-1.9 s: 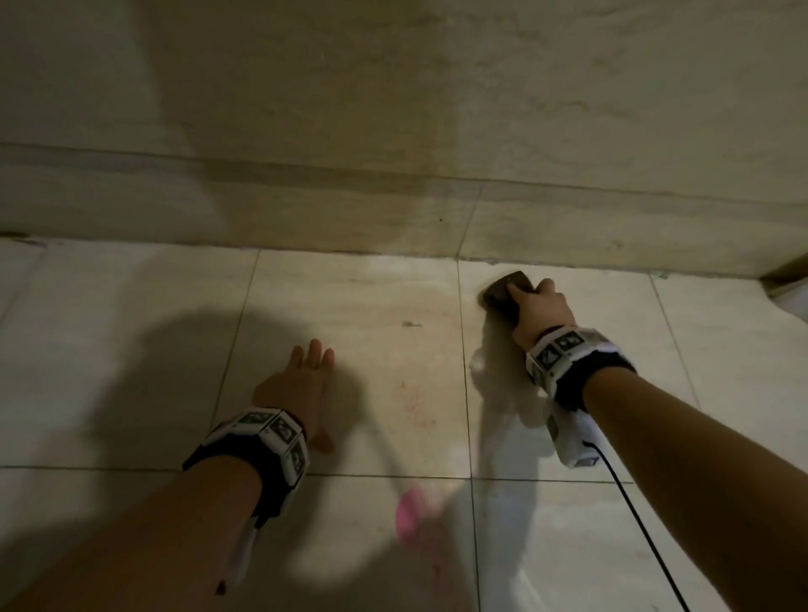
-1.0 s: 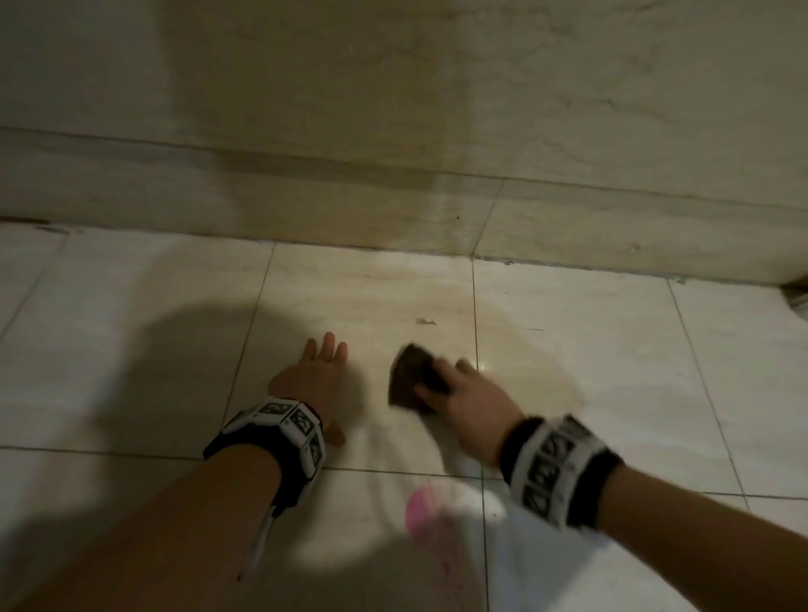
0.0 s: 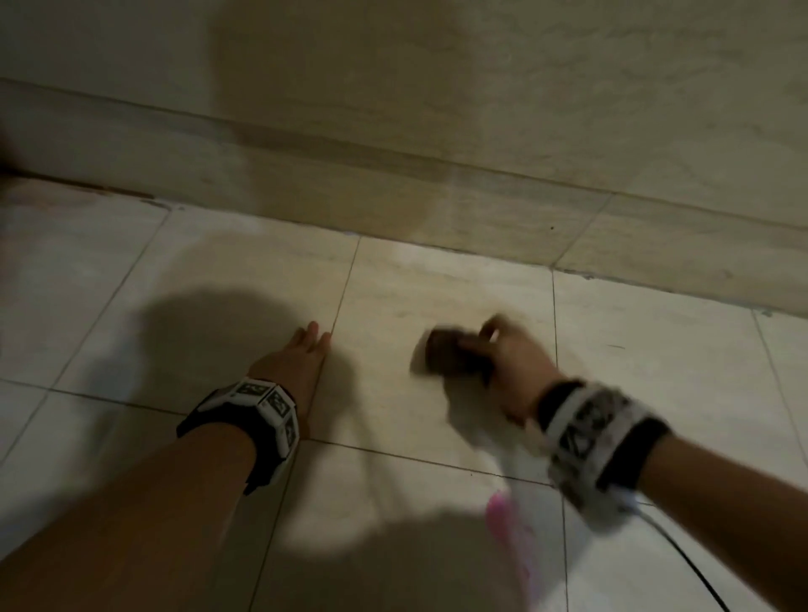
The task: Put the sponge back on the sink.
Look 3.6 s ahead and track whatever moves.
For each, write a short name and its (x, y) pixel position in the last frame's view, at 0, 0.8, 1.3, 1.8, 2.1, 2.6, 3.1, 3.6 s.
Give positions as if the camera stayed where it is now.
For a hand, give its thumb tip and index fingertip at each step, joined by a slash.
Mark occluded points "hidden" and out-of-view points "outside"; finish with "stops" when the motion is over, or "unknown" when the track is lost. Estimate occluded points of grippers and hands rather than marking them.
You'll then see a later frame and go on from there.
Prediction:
dark brown sponge: (465, 357) (368, 409) (368, 386) (298, 292) (273, 278) (243, 238) (259, 301) (302, 241)
left hand: (305, 434)/(325, 327) (292, 424)/(320, 337) (293, 355)/(312, 296) (277, 336)/(296, 264) (234, 266)/(241, 268) (223, 254)/(238, 216) (237, 297)/(254, 285) (297, 248)/(311, 231)
right hand: (480, 362)/(471, 355) (369, 421)/(363, 395) (369, 387)/(377, 373) (305, 287)/(302, 275) (286, 271)/(285, 259) (342, 328)/(336, 290) (349, 335)/(345, 301) (387, 344)/(374, 301)

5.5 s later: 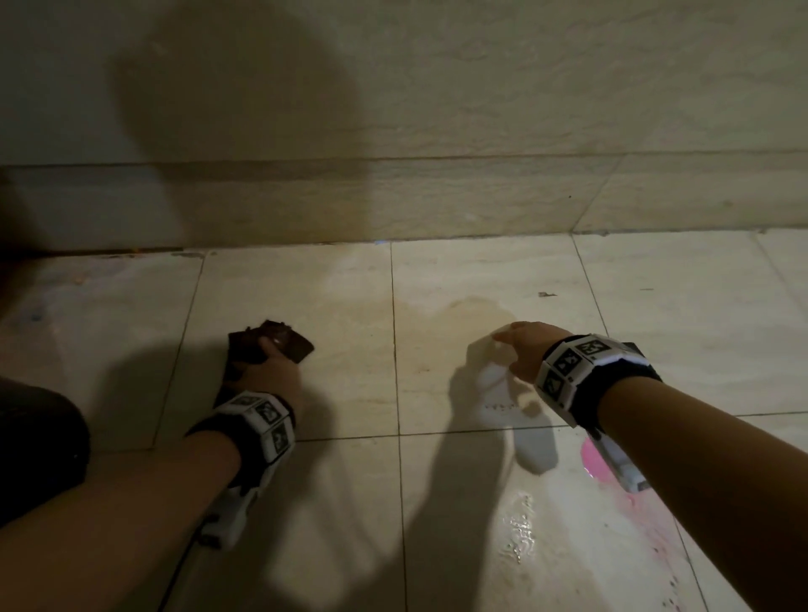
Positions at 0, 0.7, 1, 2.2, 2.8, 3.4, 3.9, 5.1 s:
dark brown sponge: (263, 351) (510, 394) (505, 356) (594, 443) (579, 434) (608, 491) (630, 421) (503, 537)
left hand: (285, 367)/(253, 333) (504, 392)/(496, 385) (508, 381)/(520, 347) (537, 443)/(555, 404) (442, 556)/(449, 446) (446, 559)/(451, 447) (446, 558)/(449, 453) (373, 528)/(377, 445)
right hand: (513, 360)/(490, 329) (601, 399)/(580, 357) (630, 389)/(606, 358) (625, 447)/(591, 392) (609, 435)/(590, 405) (626, 528)/(594, 456) (643, 462)/(621, 399) (520, 558)/(479, 502)

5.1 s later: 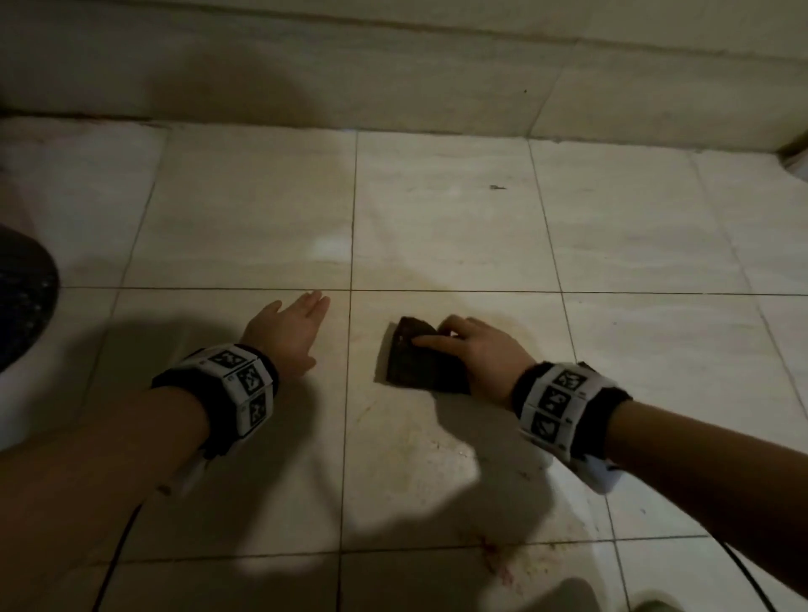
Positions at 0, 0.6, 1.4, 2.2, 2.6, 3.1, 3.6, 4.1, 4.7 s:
dark brown sponge: (429, 360) (409, 334) (217, 277) (265, 308) (247, 335) (198, 318) (293, 431) (104, 398) (320, 392)
left hand: (320, 354)/(328, 290) (408, 354)/(425, 310) (214, 296)/(213, 262) (249, 324)/(266, 292) (230, 355)/(243, 311) (181, 332)/(181, 290) (283, 443)/(298, 391) (100, 417)/(61, 380) (303, 392)/(321, 339)
right hand: (441, 375)/(412, 333) (487, 309)/(461, 282) (438, 303)/(423, 281) (434, 312)/(418, 276) (416, 360)/(398, 305) (416, 361)/(400, 307) (415, 361)/(401, 307) (413, 342)/(401, 309) (412, 345)/(400, 309)

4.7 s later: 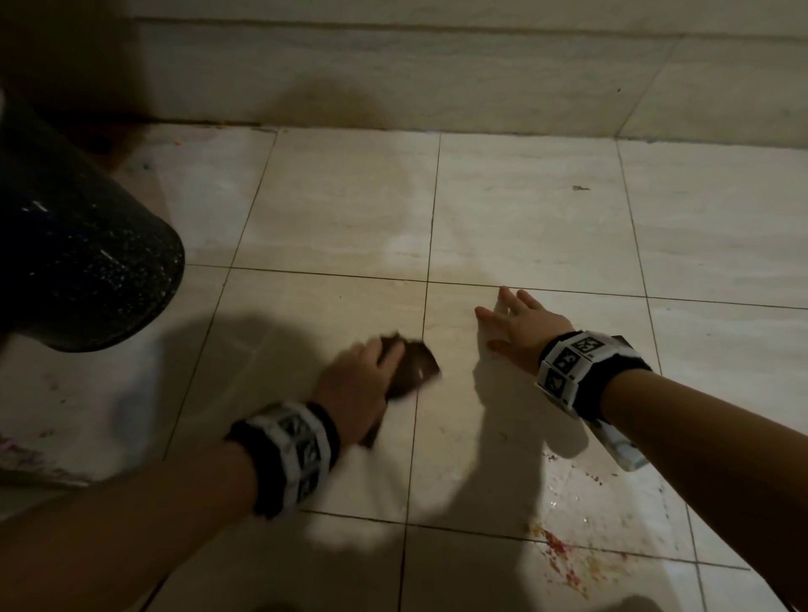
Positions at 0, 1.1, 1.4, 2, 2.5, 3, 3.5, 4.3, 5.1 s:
dark brown sponge: (399, 372) (411, 503) (429, 374) (470, 257) (458, 382) (498, 353) (625, 312) (672, 357) (676, 522)
left hand: (384, 370)/(403, 324) (377, 391)/(399, 303) (370, 391)/(396, 305) (372, 395)/(396, 304) (369, 394)/(394, 303) (356, 371)/(396, 303) (431, 410)/(454, 319) (430, 411)/(452, 325) (431, 413)/(452, 325)
right hand: (487, 338)/(476, 303) (455, 534)/(407, 482) (447, 392)/(421, 343) (486, 279)/(471, 236) (471, 391)/(447, 352) (501, 373)/(475, 337) (634, 328)/(620, 289) (683, 382)/(666, 331) (685, 525)/(679, 466)

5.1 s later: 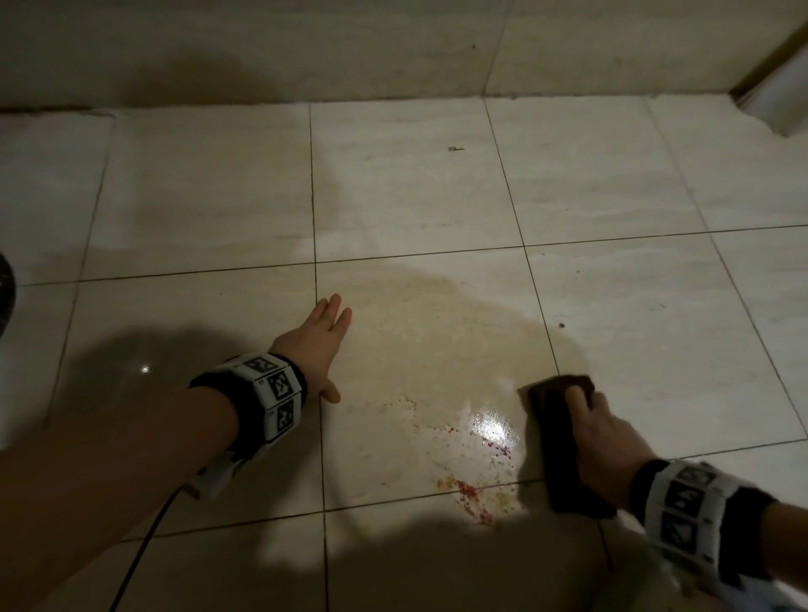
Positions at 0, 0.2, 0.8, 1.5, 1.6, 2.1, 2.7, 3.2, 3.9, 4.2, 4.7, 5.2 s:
dark brown sponge: (564, 442) (481, 485) (370, 354) (393, 320) (400, 346) (411, 506) (418, 391) (488, 270) (426, 340) (372, 358) (361, 433) (403, 501)
left hand: (336, 395)/(346, 303) (337, 396)/(346, 305) (296, 382)/(302, 302) (296, 384)/(304, 303) (296, 384)/(303, 303) (297, 385)/(303, 305) (298, 385)/(304, 303) (326, 395)/(346, 308) (318, 392)/(331, 310) (288, 394)/(295, 307) (282, 399)/(294, 312) (298, 391)/(307, 316)
right hand: (571, 443)/(562, 393) (480, 496)/(466, 436) (383, 400)/(357, 374) (407, 331)/(370, 296) (411, 365)/(380, 333) (413, 537)/(389, 463) (423, 403)/(398, 367) (506, 293)/(487, 246) (435, 344)/(411, 297) (380, 387)/(369, 343) (404, 481)/(363, 434) (442, 528)/(399, 492)

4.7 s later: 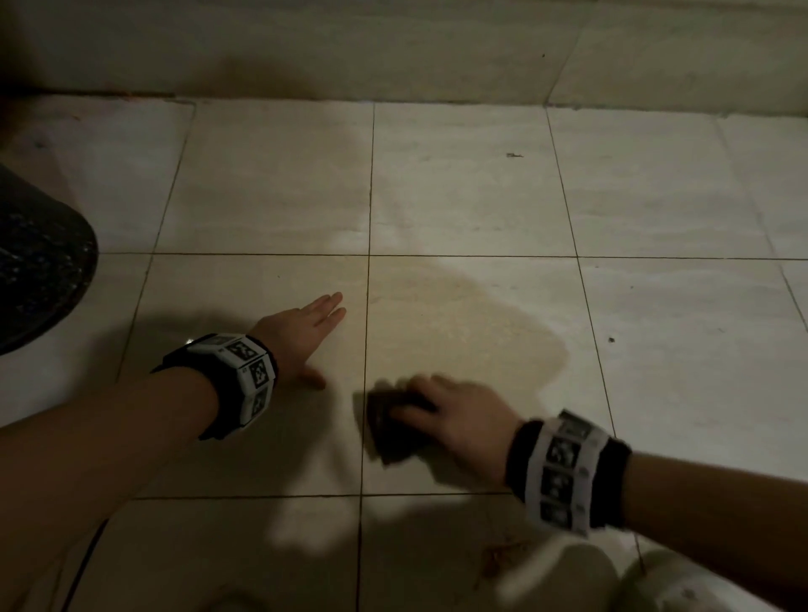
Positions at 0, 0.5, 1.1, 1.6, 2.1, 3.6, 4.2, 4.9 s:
dark brown sponge: (405, 424) (440, 496) (440, 367) (441, 334) (436, 306) hidden hidden hidden
left hand: (329, 383)/(345, 301) (345, 377)/(359, 306) (416, 351)/(399, 333) (422, 324)/(407, 312) (422, 300)/(398, 285) unknown
right hand: (444, 476)/(408, 425) (477, 528)/(437, 486) (478, 372)/(485, 344) (481, 336)/(491, 314) (453, 302)/(464, 285) unknown

